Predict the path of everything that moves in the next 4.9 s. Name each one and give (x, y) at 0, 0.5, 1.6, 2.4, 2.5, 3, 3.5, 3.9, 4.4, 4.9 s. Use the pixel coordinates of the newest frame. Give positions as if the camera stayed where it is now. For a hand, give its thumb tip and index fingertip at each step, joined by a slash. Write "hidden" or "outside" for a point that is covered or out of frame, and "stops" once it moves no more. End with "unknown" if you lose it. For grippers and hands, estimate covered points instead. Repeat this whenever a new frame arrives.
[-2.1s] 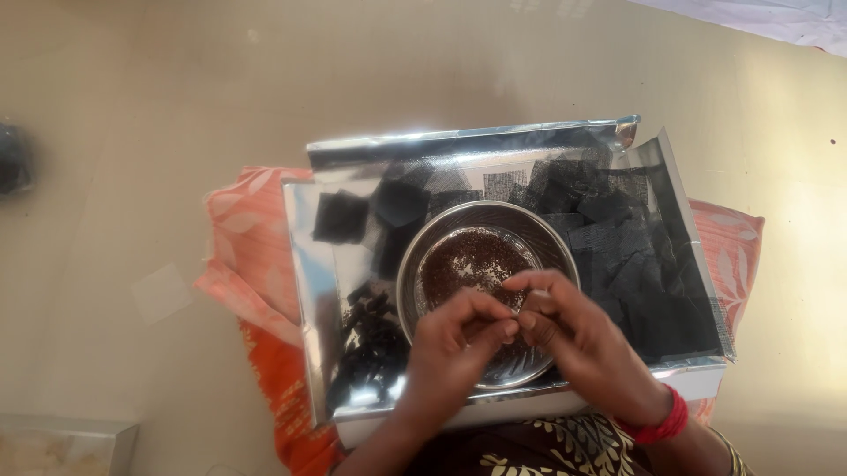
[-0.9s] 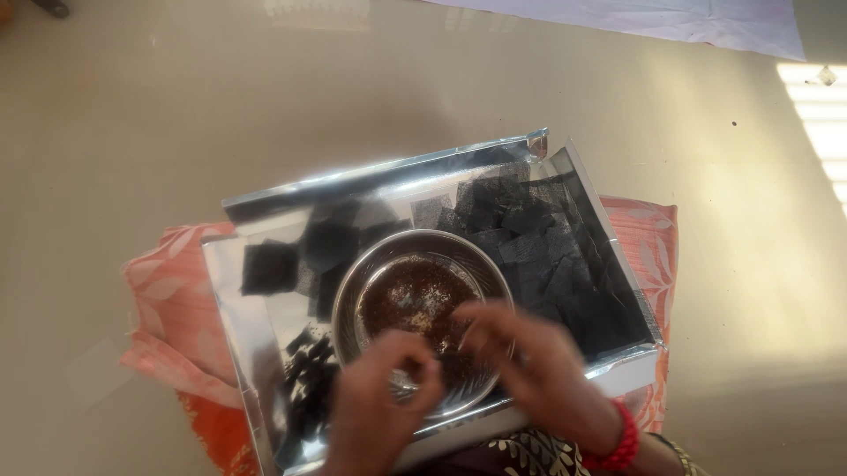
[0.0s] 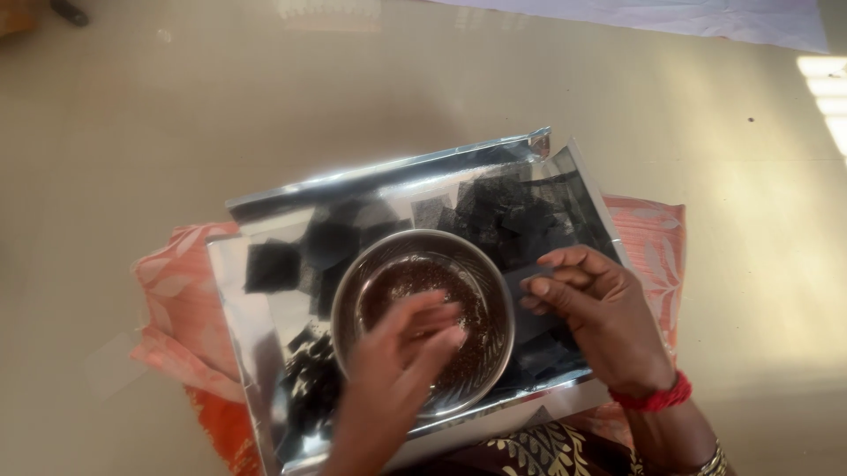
black mesh cloth piece: (527, 297) (421, 333) (454, 349) (461, 344) (461, 339) (455, 340) (455, 346) (450, 342) (449, 342) (454, 336)
left hand: (451, 333)/(446, 303) (413, 322)/(423, 311) (442, 333)/(459, 320) (444, 334)/(460, 325) (442, 332)/(457, 325) (441, 333)/(457, 322) (444, 334)/(460, 320) (433, 331)/(447, 322) (440, 338)/(455, 324) (444, 346)/(452, 325)
right hand: (545, 284)/(542, 263) (481, 338)/(467, 320) (488, 342)/(473, 332) (499, 316)/(486, 305) (503, 324)/(487, 310) (486, 340)/(466, 319) (470, 342)/(465, 330) (481, 357)/(465, 316) (472, 354)/(461, 335) (470, 342)/(459, 326)

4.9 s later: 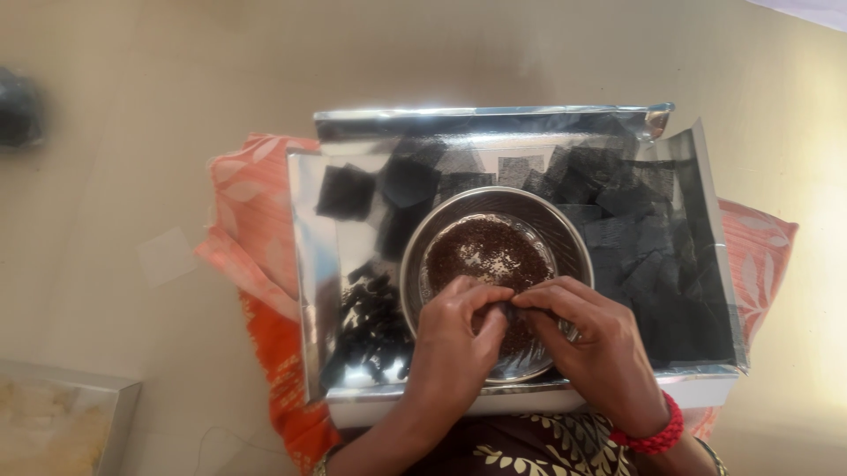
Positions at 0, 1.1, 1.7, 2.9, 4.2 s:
black mesh cloth piece: (510, 307) (534, 313) (531, 311) (534, 319) (532, 320)
left hand: (497, 314)/(508, 296) (520, 315)/(526, 296) (515, 311)/(522, 303) (525, 325)/(528, 313) (517, 322)/(513, 306)
right hand: (528, 316)/(520, 297) (542, 312)/(531, 300) (537, 326)/(524, 303) (544, 320)/(532, 308) (541, 333)/(531, 283)

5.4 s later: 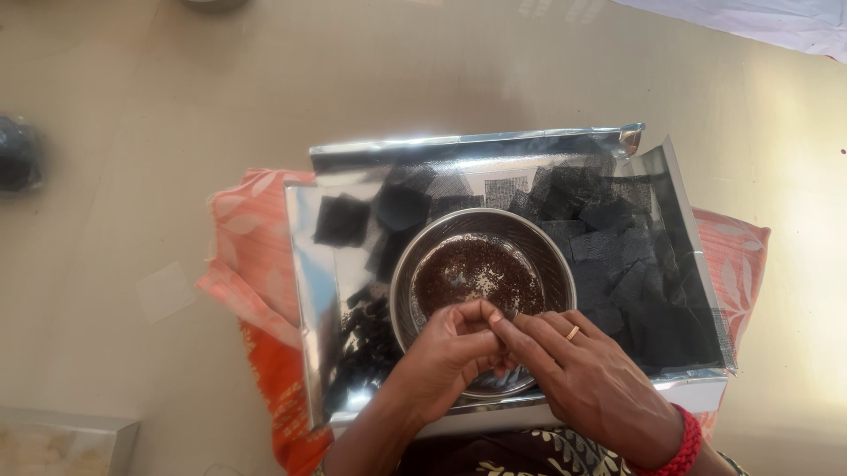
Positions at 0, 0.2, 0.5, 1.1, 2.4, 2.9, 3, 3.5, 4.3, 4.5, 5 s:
black mesh cloth piece: (503, 342) (503, 345) (529, 336) (519, 337) hidden hidden hidden hidden hidden hidden hidden
black mesh cloth piece: hidden hidden hidden hidden hidden (613, 207) (616, 205) (513, 305) (498, 315) stops
left hand: (505, 338)/(502, 329) (503, 339)/(499, 332) (519, 350)/(510, 338) (515, 346)/(505, 331) (382, 343)/(379, 327) (390, 304)/(389, 286) (405, 296)/(408, 277) (502, 300)/(506, 292) (481, 301)/(493, 294) (479, 300)/(492, 291) (485, 300)/(498, 294)
right hand: (544, 369)/(500, 313) (542, 370)/(501, 314) (540, 357)/(520, 321) (537, 346)/(533, 299) (596, 245)/(605, 203) (623, 228)/(621, 207) (628, 223)/(632, 202) (538, 308)/(527, 288) (528, 357)/(514, 336) (521, 360)/(500, 339) (531, 348)/(519, 335)

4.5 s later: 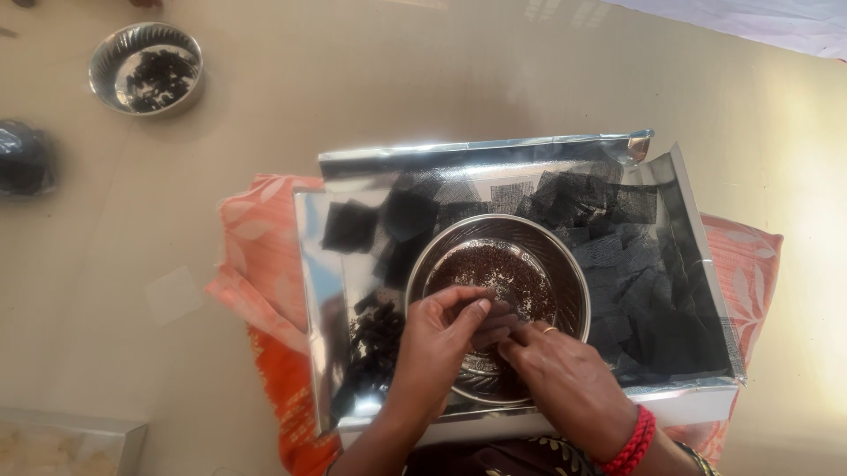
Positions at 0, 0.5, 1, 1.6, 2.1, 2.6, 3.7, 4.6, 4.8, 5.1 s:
black mesh cloth piece: (496, 319) (498, 322) (511, 328) (515, 330) (507, 332) (506, 331) (518, 312) (508, 317) (511, 319) (528, 325)
left hand: (483, 302)/(496, 294) (489, 302)/(502, 297) (507, 318)/(523, 308) (500, 318)/(518, 308) (493, 318)/(508, 309) (496, 321)/(504, 316) (513, 330)/(505, 312) (506, 331)/(500, 289) (507, 331)/(503, 280) (513, 328)/(512, 291)
right hand: (524, 363)/(503, 342) (534, 351)/(522, 338) (533, 324)/(522, 315) (553, 321)/(537, 310) (536, 343)/(518, 314) (526, 348)/(513, 317) (534, 330)/(527, 316) (523, 332)/(514, 299) (533, 333)/(523, 309) (551, 329)/(542, 313)

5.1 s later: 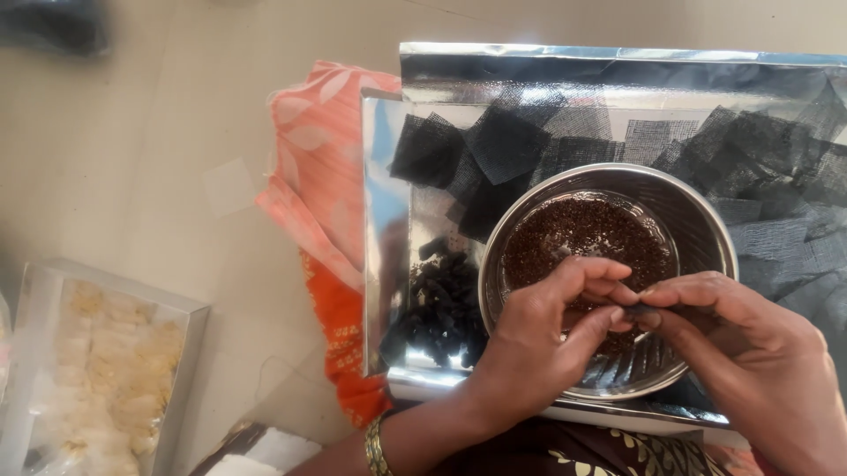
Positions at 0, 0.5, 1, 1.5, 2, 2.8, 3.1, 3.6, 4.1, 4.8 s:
black mesh cloth piece: (633, 313) (656, 324) (641, 315) (659, 329) (644, 353) (662, 341) (644, 346) (657, 351) (622, 353) (638, 342)
left hand: (616, 317)/(626, 272) (638, 326)/(645, 300) (630, 318)/(638, 306) (646, 345)/(655, 321) (632, 348)/(646, 339) (652, 370)/(656, 349) (628, 339)/(632, 329) (650, 376)/(656, 363) (622, 347)/(621, 339) (630, 355)/(629, 333)
right hand: (660, 321)/(652, 299) (671, 331)/(658, 313) (651, 341)/(656, 306) (681, 335)/(669, 320) (665, 380)/(649, 342) (682, 337)/(670, 317) (652, 370)/(647, 305) (678, 350)/(667, 319) (660, 381)/(626, 312) (654, 348)/(659, 294)

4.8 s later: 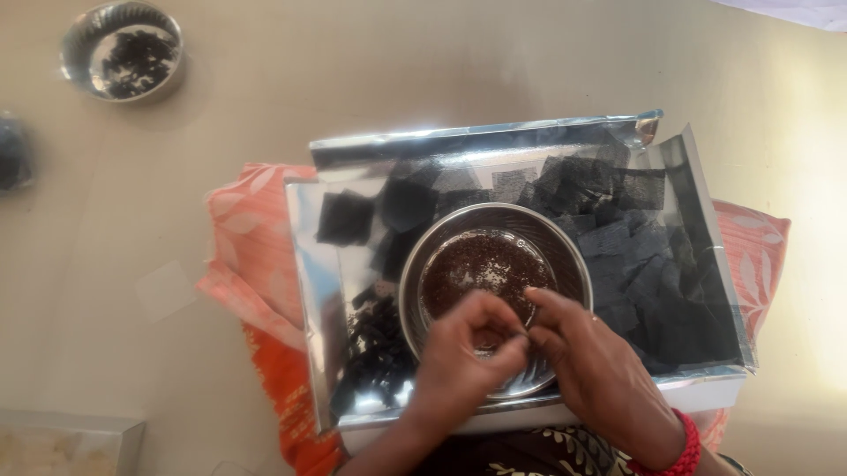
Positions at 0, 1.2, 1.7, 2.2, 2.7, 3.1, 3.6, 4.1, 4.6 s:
black mesh cloth piece: (528, 333) (432, 325) hidden hidden hidden hidden hidden hidden hidden
black mesh cloth piece: hidden hidden (591, 268) (627, 255) (530, 295) (482, 292) (491, 302) (511, 313) (516, 327)
left hand: (524, 345)/(518, 327) (424, 339)/(423, 323) (386, 349)/(388, 318) (484, 310)/(485, 302) (528, 301)/(525, 278) (473, 287)/(483, 277) (478, 293)/(492, 281) (494, 306)/(511, 298) (509, 317)/(528, 311)
right hand: (542, 336)/(535, 292) (603, 277)/(598, 248) (594, 283)/(592, 264) (665, 260)/(666, 251) (559, 306)/(555, 289) (520, 303)/(502, 265) (529, 361)/(511, 347) (560, 333)/(545, 321) (547, 322)/(530, 311)

